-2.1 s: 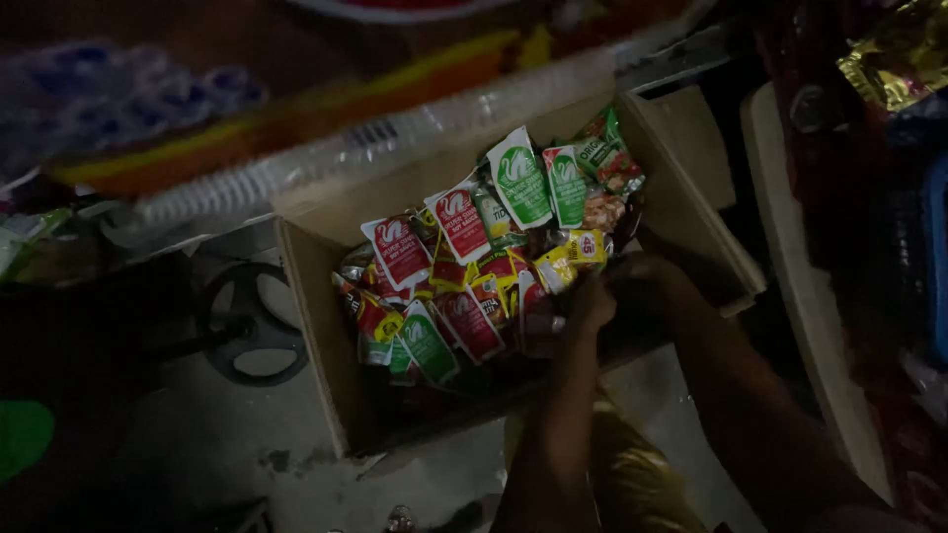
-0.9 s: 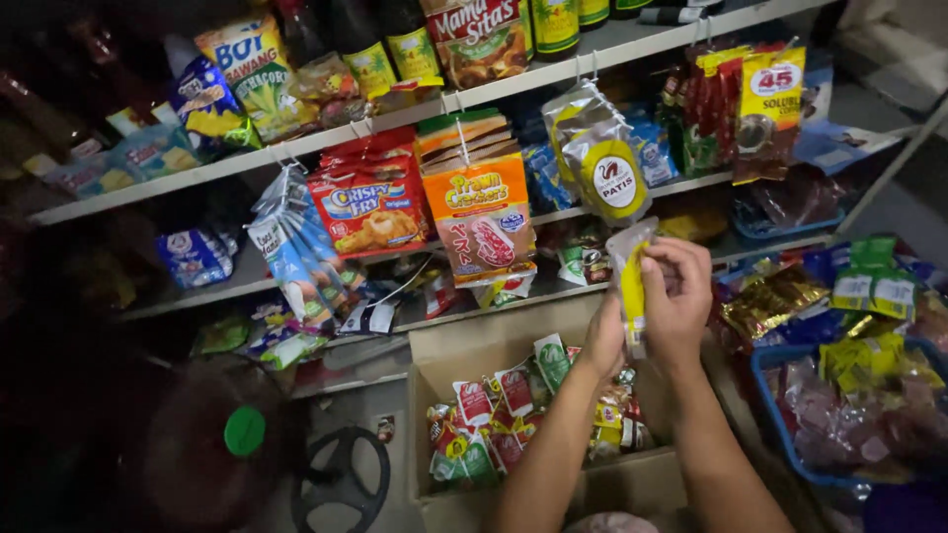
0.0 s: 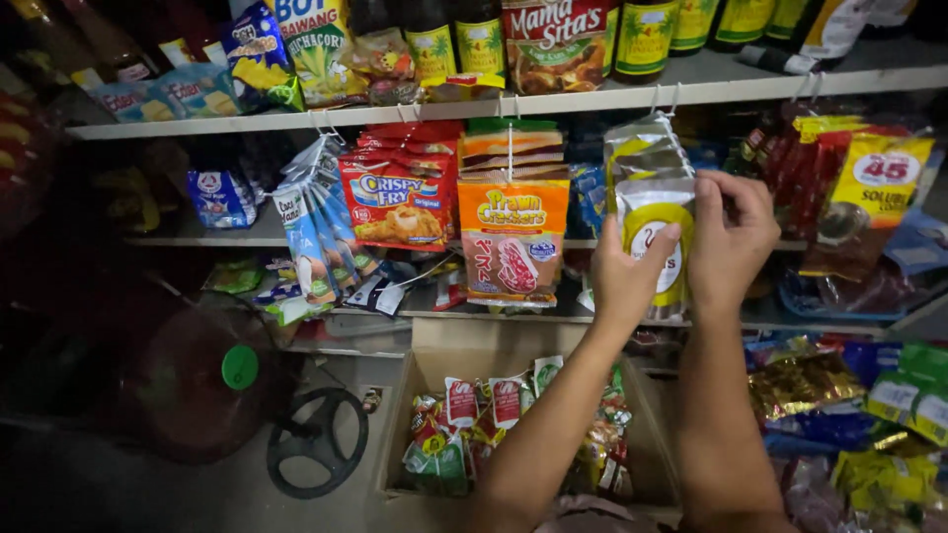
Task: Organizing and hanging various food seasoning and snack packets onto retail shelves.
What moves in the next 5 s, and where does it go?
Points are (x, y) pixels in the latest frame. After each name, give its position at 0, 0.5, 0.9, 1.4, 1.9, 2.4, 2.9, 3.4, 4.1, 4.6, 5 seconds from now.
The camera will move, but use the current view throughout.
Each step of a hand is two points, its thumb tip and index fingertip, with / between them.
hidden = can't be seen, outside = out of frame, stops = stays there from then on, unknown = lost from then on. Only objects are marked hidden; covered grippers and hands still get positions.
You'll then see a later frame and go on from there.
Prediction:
yellow Patis fish sauce pouch: (655, 244) (656, 250) (666, 222) hidden hidden hidden hidden hidden hidden hidden hidden
blue Coco Mama pouch: (304, 240) (304, 240) (304, 240) (304, 240) (330, 256) (282, 261) (457, 379) (484, 392) (438, 420) stops
blue Coco Mama pouch: hidden hidden hidden hidden hidden (318, 244) (318, 244) (318, 244) (318, 244) (336, 257) (289, 269)
left hand: (677, 232)/(644, 218) (670, 224)/(633, 217) (665, 277)/(653, 262) (355, 264)/(353, 250) (365, 301)/(373, 284) (325, 318)/(330, 288) (460, 417)/(458, 398) (478, 424)/(470, 397) (384, 317)/(391, 301) (365, 301)/(375, 284) (315, 326)/(316, 281)
right hand: (707, 186)/(707, 180) (699, 200)/(702, 195) (685, 244)/(679, 234) (542, 271)/(543, 263) (378, 295)/(392, 274) (351, 310)/(372, 285) (480, 413)/(486, 404) (504, 432)/(511, 420) (444, 318)/(448, 307) (387, 293)/(399, 273) (342, 310)/(353, 284)

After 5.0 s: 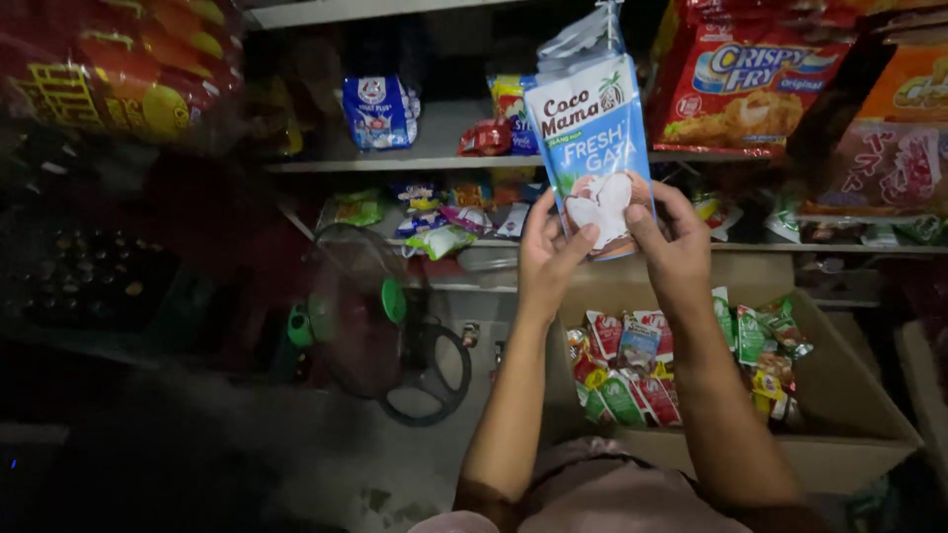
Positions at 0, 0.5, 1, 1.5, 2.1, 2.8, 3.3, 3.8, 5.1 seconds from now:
blue Coco Mama pouch: (595, 158) (645, 190) (684, 305) (664, 343) (640, 355) (640, 355) (640, 355) hidden hidden
blue Coco Mama pouch: hidden (621, 152) (621, 152) (621, 152) (621, 152) (616, 137) (611, 154) (674, 221) (610, 351)
left hand: (592, 228)/(564, 183) (652, 274)/(605, 221) (687, 356)/(657, 319) (664, 372)/(647, 344) (623, 355)/(620, 342) (601, 210)/(590, 192) (606, 226)/(590, 189) (660, 316)/(634, 256) (611, 362)/(598, 339)
right hand: (631, 210)/(631, 183) (690, 253)/(685, 225) (721, 348)/(715, 333) (689, 369)/(684, 362) (636, 356)/(631, 344) (638, 195)/(658, 169) (638, 203)/(633, 183) (690, 296)/(687, 258) (641, 355)/(645, 337)

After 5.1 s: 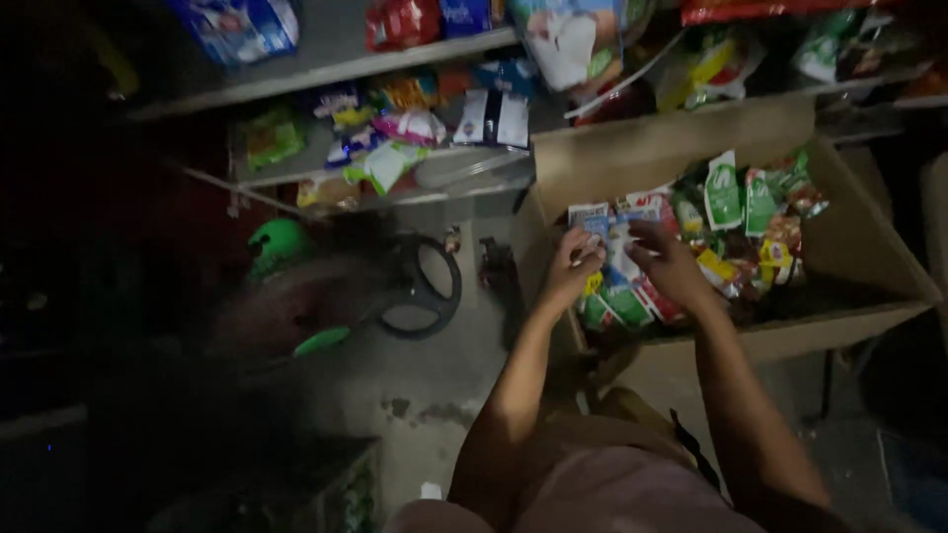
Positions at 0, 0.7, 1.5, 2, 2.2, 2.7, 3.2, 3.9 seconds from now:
blue Coco Mama pouch: (595, 237) (576, 223) stops
blue Coco Mama pouch: (570, 33) outside (539, 38) (686, 204) (707, 233) (648, 253) (618, 227) (619, 217)
blue Coco Mama pouch: hidden hidden (548, 1) (548, 1) (548, 1) (548, 1) (548, 1) outside
left hand: (597, 252)/(581, 223) (545, 48)/(533, 13) (542, 186)/(515, 112) (695, 335)/(670, 263) (713, 332)/(694, 281) (646, 282)/(638, 258) (592, 244)/(579, 219) (573, 65)/(568, 32)
right hand: (630, 246)/(634, 221) (606, 28)/outside (590, 152)/(614, 44) (739, 313)/(765, 230) (749, 317)/(770, 245) (663, 306)/(675, 254) (640, 252)/(642, 228) (606, 39)/outside

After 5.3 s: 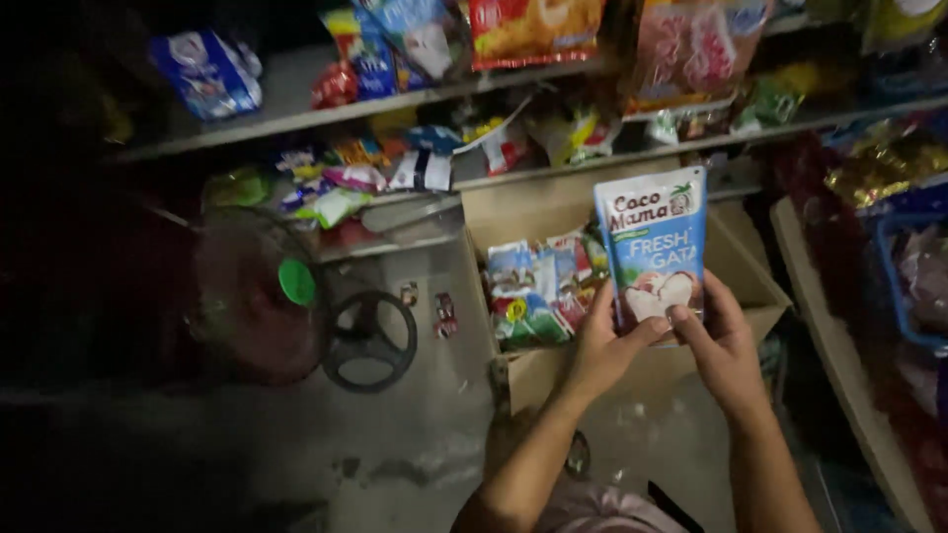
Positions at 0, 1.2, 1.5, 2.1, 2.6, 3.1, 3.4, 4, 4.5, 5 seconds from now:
blue Coco Mama pouch: (415, 33) (415, 33) outside (403, 48) (608, 206) (626, 286) (571, 236) hidden hidden hidden
blue Coco Mama pouch: hidden hidden hidden outside outside outside outside outside outside (374, 17)
left hand: (662, 319)/(644, 272) (487, 145)/(466, 126) (455, 74)/(437, 53) (463, 117)/(447, 91) (614, 260)/(597, 230) (623, 322)/(614, 305) (586, 273)/(569, 248) (472, 117)/(447, 92) (459, 57)/(424, 33) (434, 79)/(425, 66)
right hand: (678, 311)/(690, 269) (497, 140)/(513, 98) (472, 55)/(491, 18) (496, 99)/(506, 52) (648, 249)/(659, 209) (641, 324)/(645, 303) (599, 282)/(611, 258) (476, 119)/(494, 79) (460, 35)/outside (465, 64)/(457, 46)

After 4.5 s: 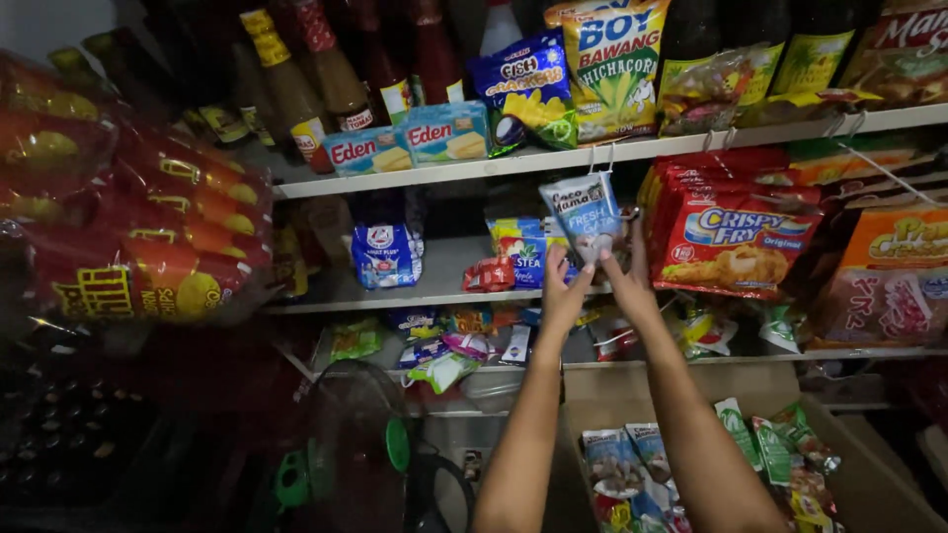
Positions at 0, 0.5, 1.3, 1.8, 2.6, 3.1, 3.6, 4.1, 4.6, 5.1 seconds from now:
blue Coco Mama pouch: (587, 218) (575, 247) (569, 286) (644, 325) (763, 475) hidden hidden hidden hidden (734, 493)
red Crispy Fry packet: (736, 244) (736, 244) (736, 244) (736, 244) (736, 244) (736, 244) (736, 244) (712, 249) (732, 244) (811, 356)
left hand: (591, 267)/(559, 244) (575, 284)/(564, 271) (578, 327)/(561, 292) (637, 373)/(627, 349) (751, 517)/(722, 477) (716, 482)/(694, 455) (659, 328)/(631, 303) (646, 297)/(629, 281) (657, 280)/(632, 252) (743, 388)/(713, 366)
right hand: (603, 254)/(635, 222) (610, 278)/(600, 262) (612, 310)/(603, 272) (680, 366)/(673, 326) (792, 520)/(783, 492) (764, 481)/(749, 467) (710, 352)/(717, 315) (753, 306)/(751, 291) (753, 291)/(740, 265) (833, 401)/(820, 384)

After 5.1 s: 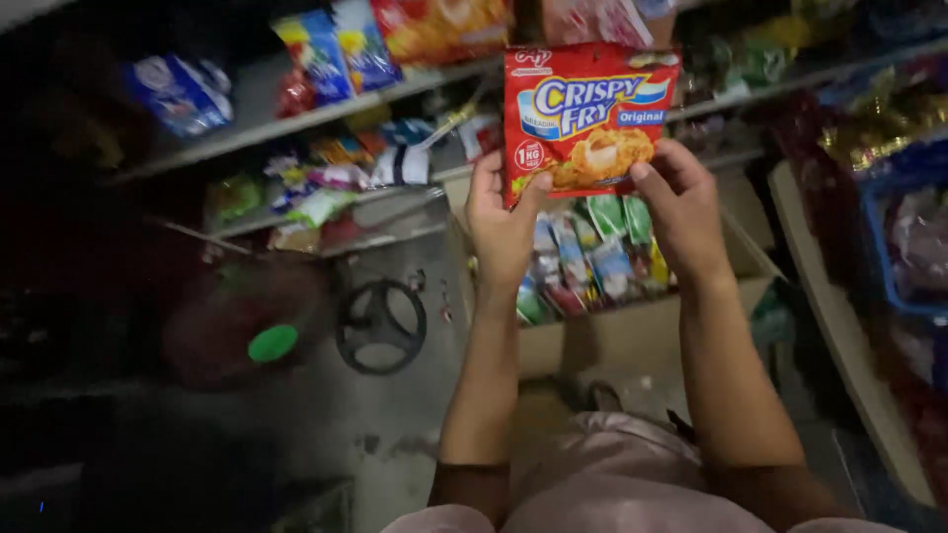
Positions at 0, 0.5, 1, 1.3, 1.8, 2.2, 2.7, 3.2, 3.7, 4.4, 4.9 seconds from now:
red Crispy Fry packet: (588, 121) (535, 199) (497, 233) (497, 233) (497, 233) (497, 233) hidden hidden hidden hidden hidden
red Crispy Fry packet: (441, 27) (441, 27) (441, 27) (441, 27) outside outside (490, 149) (504, 219) (498, 223) (499, 246) (499, 246)
red Crispy Fry packet: hidden hidden hidden hidden hidden hidden (428, 6) hidden hidden outside (409, 54)
left hand: (544, 172)/(520, 153) (507, 227)/(485, 201) (501, 218)/(495, 205) (491, 120)/(472, 92) (437, 78)/(411, 33) (422, 59)/(422, 34) (484, 196)/(443, 151) (488, 241)/(477, 214) (497, 233)/(489, 215) (424, 55)/(394, 28) (422, 111)/(408, 74)
right hand: (637, 165)/(631, 147) (575, 222)/(575, 202) (536, 233)/(532, 218) (526, 126)/(545, 94) (530, 52)/outside (536, 47)/outside (565, 176)/(559, 156) (549, 240)/(537, 225) (528, 230)/(522, 218) (504, 44)/(549, 3) (526, 71)/(540, 41)

